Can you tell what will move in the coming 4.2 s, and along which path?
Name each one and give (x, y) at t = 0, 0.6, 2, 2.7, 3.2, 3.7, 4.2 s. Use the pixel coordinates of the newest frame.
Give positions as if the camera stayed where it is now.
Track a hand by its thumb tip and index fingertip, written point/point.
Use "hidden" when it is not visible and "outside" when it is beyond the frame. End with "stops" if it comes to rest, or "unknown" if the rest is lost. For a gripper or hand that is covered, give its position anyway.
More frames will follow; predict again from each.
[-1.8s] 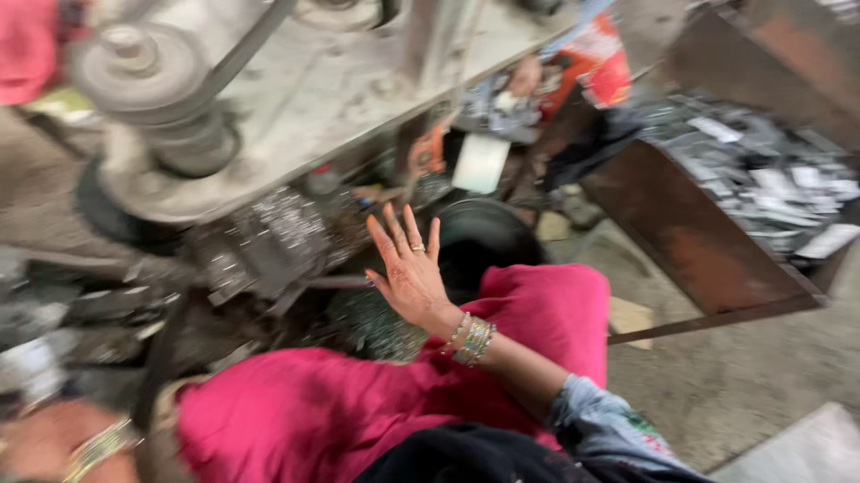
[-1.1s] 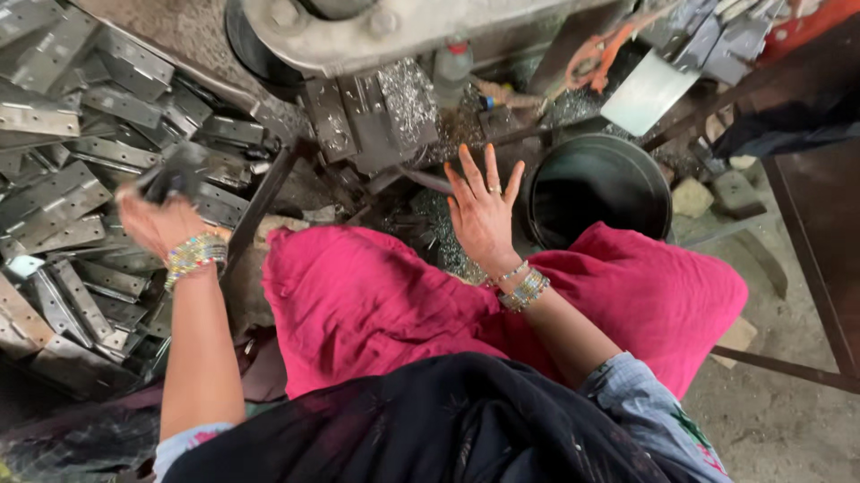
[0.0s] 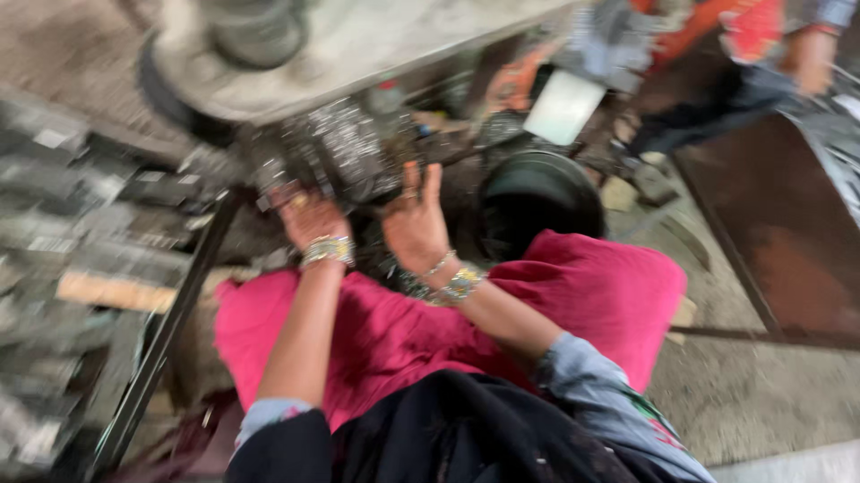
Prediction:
bent metal lever handle: (372, 215) (406, 239) (405, 240) (388, 231) stops
dark steel hinge: (296, 174) (318, 170) (305, 152) (294, 150) (297, 158) (310, 174) (300, 164)
left hand: (327, 195)/(317, 186) (344, 198)/(338, 194) (331, 169)/(325, 161) (322, 175)/(312, 159) (327, 176)/(317, 164) (333, 211)/(326, 198) (336, 197)/(330, 191)
right hand: (396, 222)/(408, 209) (439, 253)/(443, 236) (440, 257)/(445, 247) (428, 251)/(432, 240) (421, 240)/(424, 232) (425, 245)/(429, 228) (430, 249)/(431, 239)

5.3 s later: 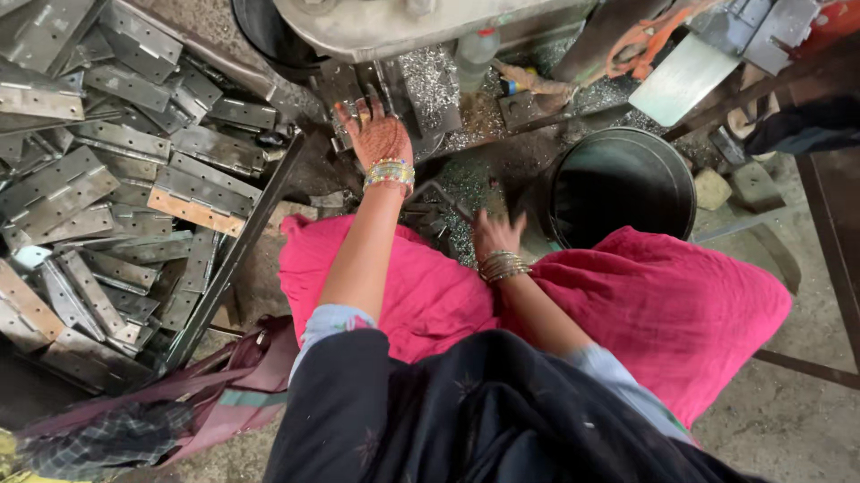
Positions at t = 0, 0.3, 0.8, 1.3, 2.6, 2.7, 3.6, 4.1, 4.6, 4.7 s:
steel hinge with copper-toned leaf: (203, 200) (203, 200) (203, 200) (220, 192) (378, 117) (375, 117) (371, 104) (367, 86) (362, 90) (365, 96)
left hand: (394, 130)/(388, 130) (388, 131)/(380, 123) (387, 100)/(371, 82) (221, 197)/(171, 174) (397, 149)/(392, 138) (397, 148)/(388, 143) (396, 133)/(392, 125) (385, 112)/(377, 101) stops
right hand: (484, 223)/(486, 211) (485, 231)/(489, 219) (493, 246)/(499, 225) (478, 207)/(487, 192) (485, 233)/(489, 213) (488, 249)/(493, 223) (485, 233)/(493, 207) (487, 230)/(490, 202) (484, 243)/(490, 218) (486, 238)/(489, 224)

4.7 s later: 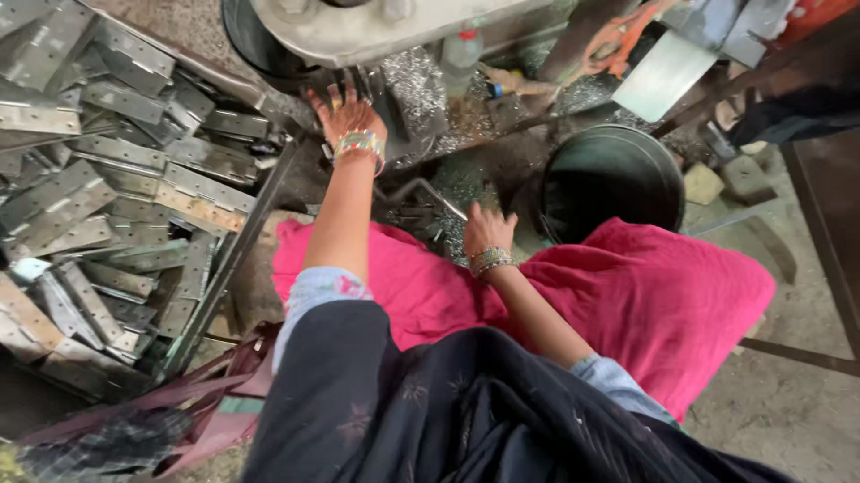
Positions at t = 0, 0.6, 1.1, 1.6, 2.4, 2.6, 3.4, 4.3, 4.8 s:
bent metal lever handle: (437, 196) (434, 188) (432, 176) (438, 200) (447, 204) (440, 194) (457, 193) (435, 191) (435, 185)
steel hinge with copper-toned leaf: (347, 89) (353, 97) (365, 121) (359, 123) (358, 105) (354, 93) hidden hidden hidden
steel hinge with rusty patch: (204, 200) (204, 200) (204, 200) (204, 200) (204, 200) (204, 200) (211, 163) (373, 136) (365, 132)
left hand: (366, 110)/(358, 99) (383, 106)/(377, 98) (388, 157)/(379, 154) (384, 150)/(376, 144) (386, 126)/(377, 120) (383, 123)/(373, 115) (236, 183)/(236, 165) (402, 162)/(402, 148) (397, 158)/(386, 143)
right hand: (475, 227)/(477, 213) (468, 207)/(469, 200) (466, 198)/(471, 184) (478, 225)/(483, 221) (470, 230)/(479, 205) (475, 223)/(480, 208) (493, 219)/(497, 214) (477, 215)/(478, 208) (478, 205)/(479, 203)

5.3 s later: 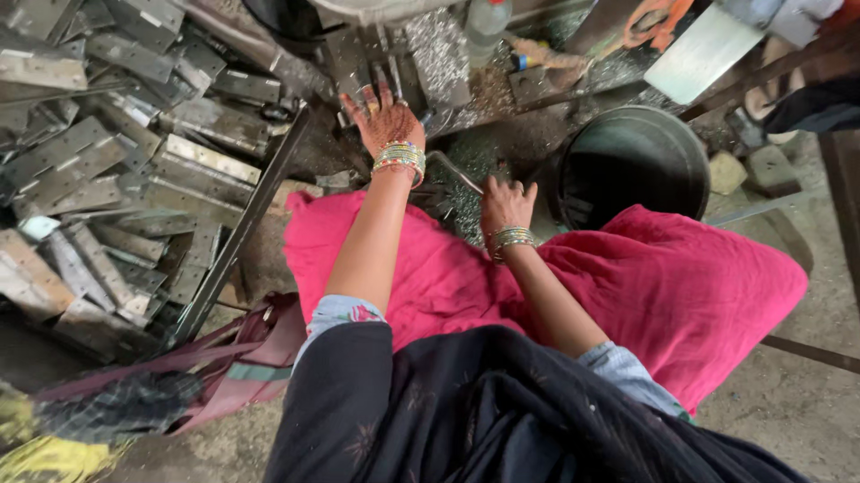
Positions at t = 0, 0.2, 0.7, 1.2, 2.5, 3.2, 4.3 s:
steel hinge with rusty patch: (376, 83) (380, 82) (379, 95) (379, 82) (364, 65) (396, 67) (383, 93)
left hand: (405, 114)/(395, 105) (404, 119)/(397, 104) (402, 129)/(394, 110) (400, 111)/(392, 109) (384, 95)/(376, 79) (414, 100)/(409, 97) (402, 137)/(396, 129)
right hand: (489, 198)/(492, 193) (496, 203)/(500, 199) (491, 206)/(496, 196) (488, 211)/(493, 201) (493, 211)/(495, 209) (480, 203)/(488, 194) (485, 217)/(488, 196)

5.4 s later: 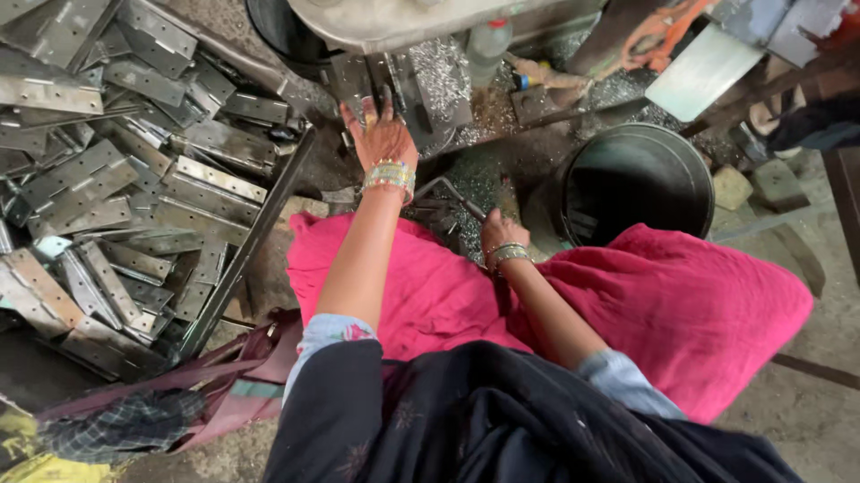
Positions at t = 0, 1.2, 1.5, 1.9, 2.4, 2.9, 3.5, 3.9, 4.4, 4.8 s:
steel hinge with shiny leaf: (218, 185) (214, 165) (211, 148) (371, 108) (378, 113) (380, 104) (374, 82) (377, 88) (362, 88) (377, 102)
left hand: (399, 126)/(393, 115) (237, 190)/(236, 185) (240, 169)/(240, 151) (397, 124)/(385, 110) (406, 144)/(404, 137) (403, 130)/(394, 125) (394, 116)/(388, 110) (397, 107)/(391, 101) (405, 123)/(388, 104) (385, 138)/(379, 112)

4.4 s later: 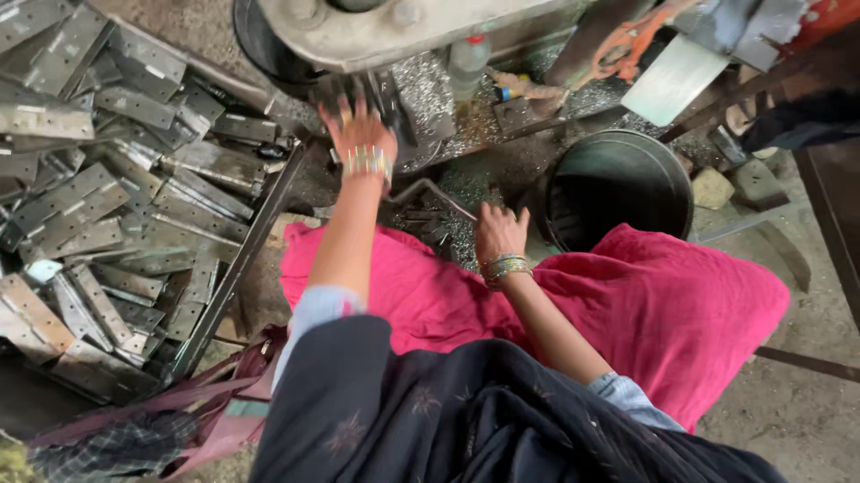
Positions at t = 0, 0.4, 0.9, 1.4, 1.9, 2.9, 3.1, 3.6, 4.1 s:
steel hinge with shiny leaf: (347, 94) (361, 104) (373, 132) (373, 119) (367, 104) (358, 92) (362, 89) hidden hidden
left hand: (390, 126)/(372, 109) (371, 139)/(364, 115) (395, 164)/(386, 137) (398, 150)/(392, 146) (394, 142)/(387, 142) (383, 118)/(375, 116) (382, 106)/(368, 97) (277, 171)/(269, 163) (238, 224)/(227, 224)

